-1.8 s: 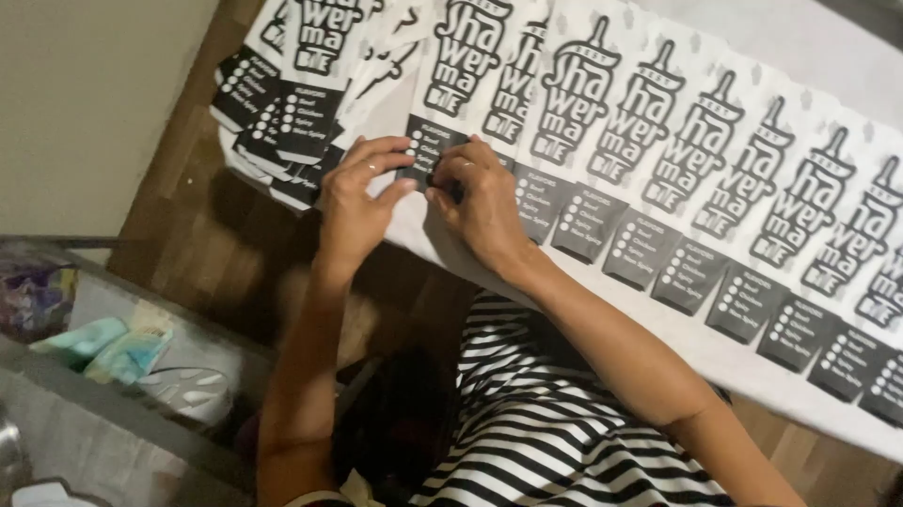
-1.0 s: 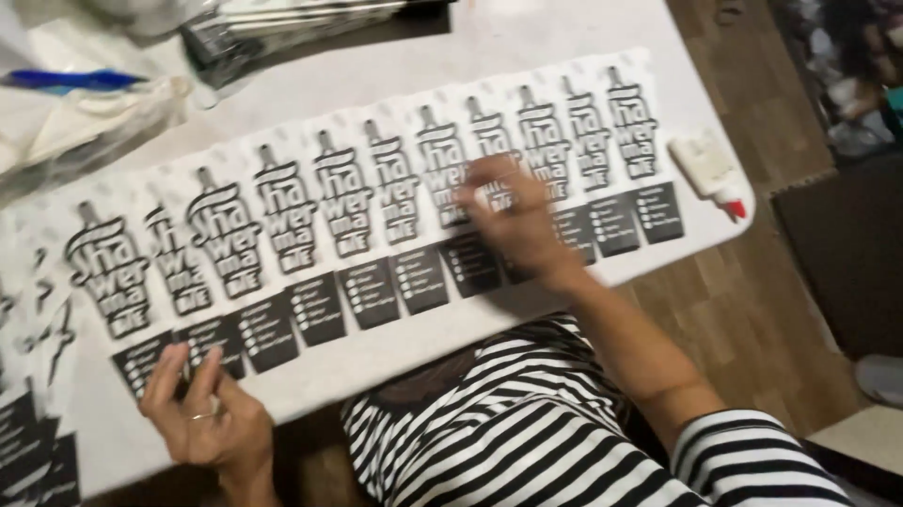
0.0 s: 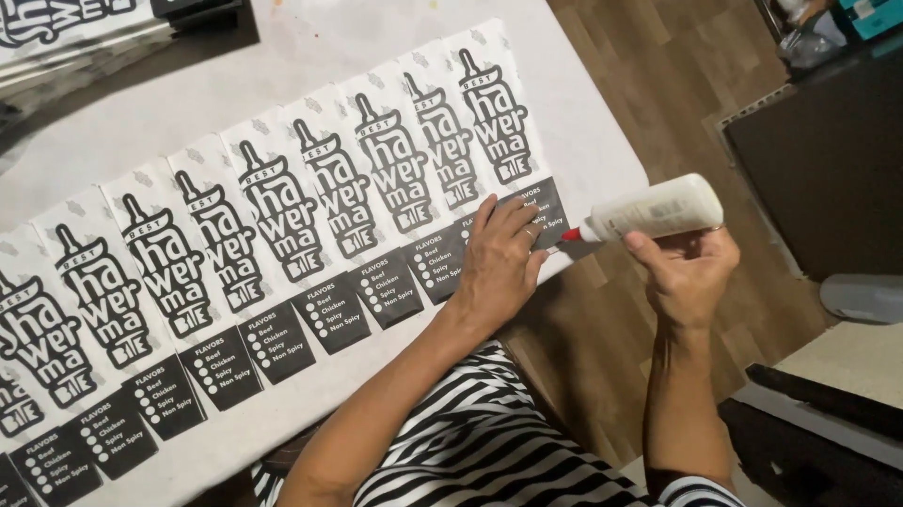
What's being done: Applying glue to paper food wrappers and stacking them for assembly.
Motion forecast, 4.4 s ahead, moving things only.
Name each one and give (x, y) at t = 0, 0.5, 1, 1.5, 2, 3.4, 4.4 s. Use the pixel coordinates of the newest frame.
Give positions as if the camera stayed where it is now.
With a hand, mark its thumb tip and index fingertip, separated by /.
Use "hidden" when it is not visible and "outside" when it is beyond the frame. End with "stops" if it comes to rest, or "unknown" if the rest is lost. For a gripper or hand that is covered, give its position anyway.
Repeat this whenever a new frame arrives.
white glue bottle with red tip: (652, 211) (635, 223) (621, 230) (616, 234) (652, 229) (604, 230) (576, 245)
left hand: (544, 254)/(541, 226) (544, 266)/(535, 232) (548, 266)/(537, 232) (547, 261)/(540, 225) (544, 244)/(539, 226) (489, 261)/(486, 250) (491, 268)/(485, 252)
right hand: (628, 232)/(654, 215) (612, 240)/(648, 213) (602, 250)/(634, 220) (596, 248)/(627, 226) (628, 241)/(659, 225) (607, 252)/(637, 230) (559, 266)/(579, 239)

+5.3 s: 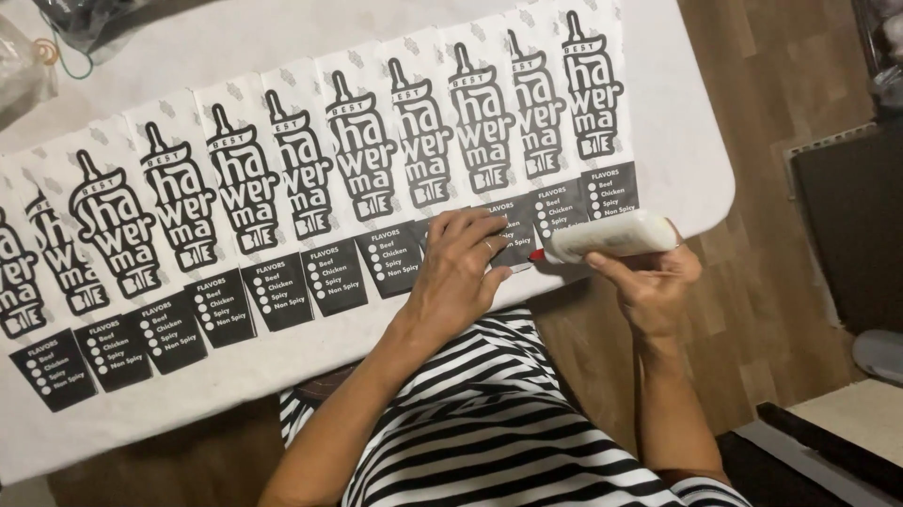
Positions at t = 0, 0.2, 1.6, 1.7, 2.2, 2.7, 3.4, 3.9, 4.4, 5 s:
white glue bottle with red tip: (610, 237) (573, 247) (548, 243) (535, 248) (557, 243) (538, 247) (469, 260) (511, 241) (486, 253) (420, 264)
left hand: (506, 271)/(505, 246) (508, 286)/(505, 245) (453, 286)/(450, 263) (454, 294)/(448, 262) (456, 281)/(448, 262) (432, 267)/(448, 265) (401, 308)/(391, 276) (394, 292)/(387, 278) (371, 284)/(391, 279) (342, 321)/(328, 296)
right hand: (590, 258)/(615, 232) (557, 267)/(582, 247) (535, 268)/(552, 242) (525, 273)/(545, 244) (548, 267)/(565, 240) (527, 276)/(542, 248) (468, 283)/(479, 254) (511, 267)/(522, 238) (483, 280)/(494, 252) (421, 289)/(429, 258)

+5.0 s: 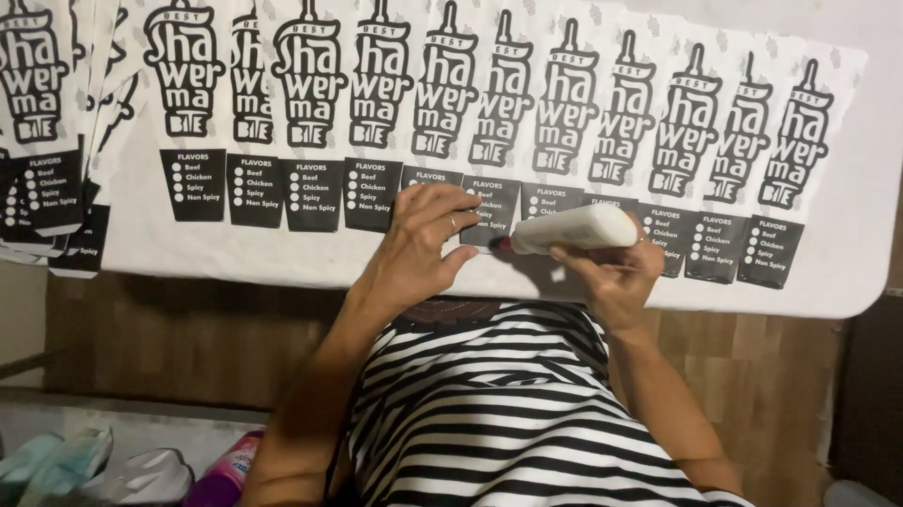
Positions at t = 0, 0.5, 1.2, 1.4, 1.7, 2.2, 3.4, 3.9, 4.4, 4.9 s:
white glue bottle with red tip: (573, 230) (570, 229) (582, 229) (595, 223) (513, 215) (471, 214) (535, 204) (528, 211) (494, 218) (540, 211)
left hand: (476, 251)/(478, 223) (476, 248)/(477, 224) (461, 226)/(476, 225) (427, 215)/(439, 212) (422, 230)/(422, 216) (409, 254)/(420, 218) (379, 206)/(396, 204) (414, 236)/(407, 221) (410, 224)/(411, 220) (387, 214)/(405, 210)
right hand: (560, 253)/(587, 227) (558, 251)/(584, 223) (568, 254)/(597, 228) (582, 247)/(611, 224) (503, 242)/(525, 211) (471, 238)/(486, 210) (527, 226)/(557, 198) (514, 236)/(542, 205) (487, 240)/(510, 215) (524, 229)/(553, 207)

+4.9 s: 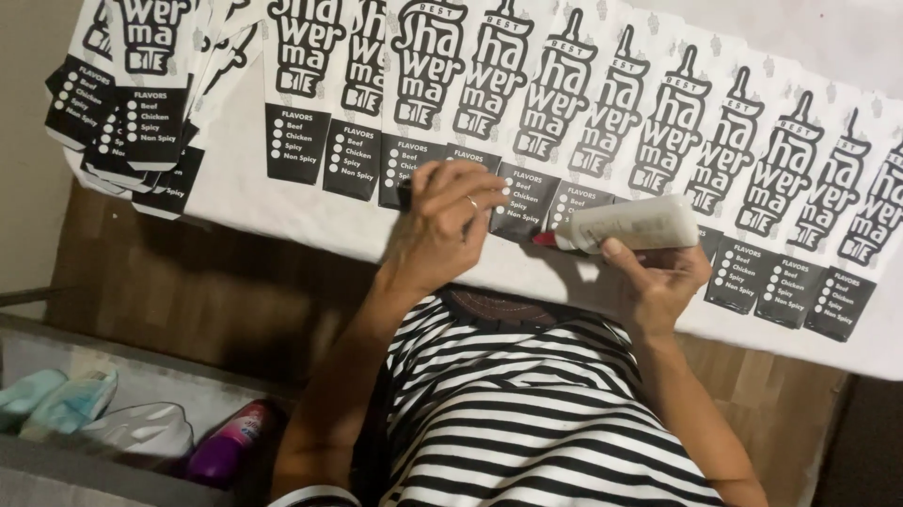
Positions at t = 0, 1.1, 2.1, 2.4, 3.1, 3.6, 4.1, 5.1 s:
white glue bottle with red tip: (625, 227) (536, 196) (567, 191) (499, 178) (490, 175) (442, 174) (469, 161) (411, 152)
left hand: (482, 205)/(501, 204) (444, 220)/(449, 196) (414, 183)/(436, 180) (392, 197)/(390, 184) (389, 212)/(389, 186) (370, 197)/(388, 186) (339, 176)/(339, 175) (335, 192)/(338, 178)
right hand: (604, 242)/(638, 225) (525, 222)/(550, 197) (548, 211)/(580, 186) (484, 207)/(510, 168) (492, 207)/(510, 176) (437, 201)/(454, 173) (452, 192)/(476, 153) (407, 179)/(420, 145)

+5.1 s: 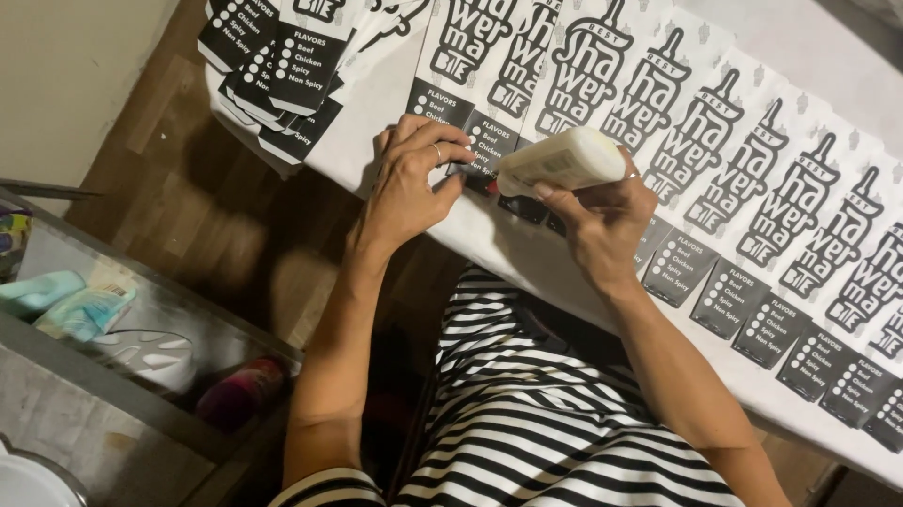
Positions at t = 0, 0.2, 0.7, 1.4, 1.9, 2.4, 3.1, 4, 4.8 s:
white glue bottle with red tip: (560, 162) (539, 162) (560, 169) (471, 118) (498, 121) (446, 109) outside outside outside
left hand: (458, 180)/(468, 167) (460, 179)/(468, 168) (434, 166)/(466, 166) (401, 159)/(410, 134) (409, 147)/(413, 129) (389, 134)/(405, 137) (372, 144)/(382, 134) (883, 455)/outside (873, 454)/(863, 444)
right hand: (544, 187)/(573, 158) (525, 187)/(552, 158) (545, 193)/(572, 157) (462, 148)/(483, 113) (480, 147)/(501, 121) (436, 142)/(457, 103) outside outside outside

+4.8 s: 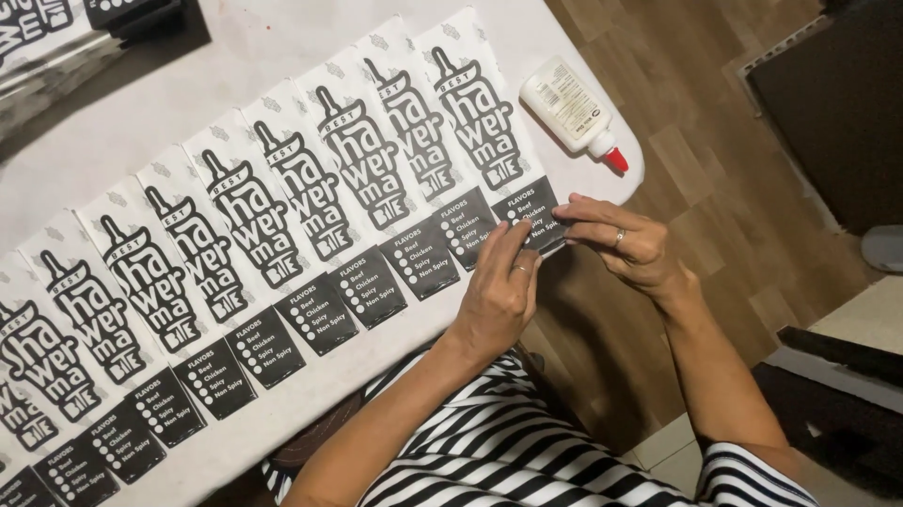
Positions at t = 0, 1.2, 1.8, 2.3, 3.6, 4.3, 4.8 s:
black and white shawarma wrapper: (494, 148) (494, 147) (490, 150) (491, 127) stops
black and white shawarma wrapper: (430, 158) (430, 158) (430, 158) (432, 161) (448, 181) stops
left hand: (540, 257)/(532, 254) (552, 239)/(533, 230) (526, 254)/(535, 243) (496, 286)/(481, 256) (493, 276)/(489, 283) (509, 269)/(487, 258) (485, 281)/(487, 269)
right hand: (575, 238)/(563, 237) (555, 217)/(561, 207) (561, 212)/(556, 211) (495, 272)/(482, 256) (510, 259)/(522, 264) (511, 253)/(511, 249) (506, 254)/(506, 247)

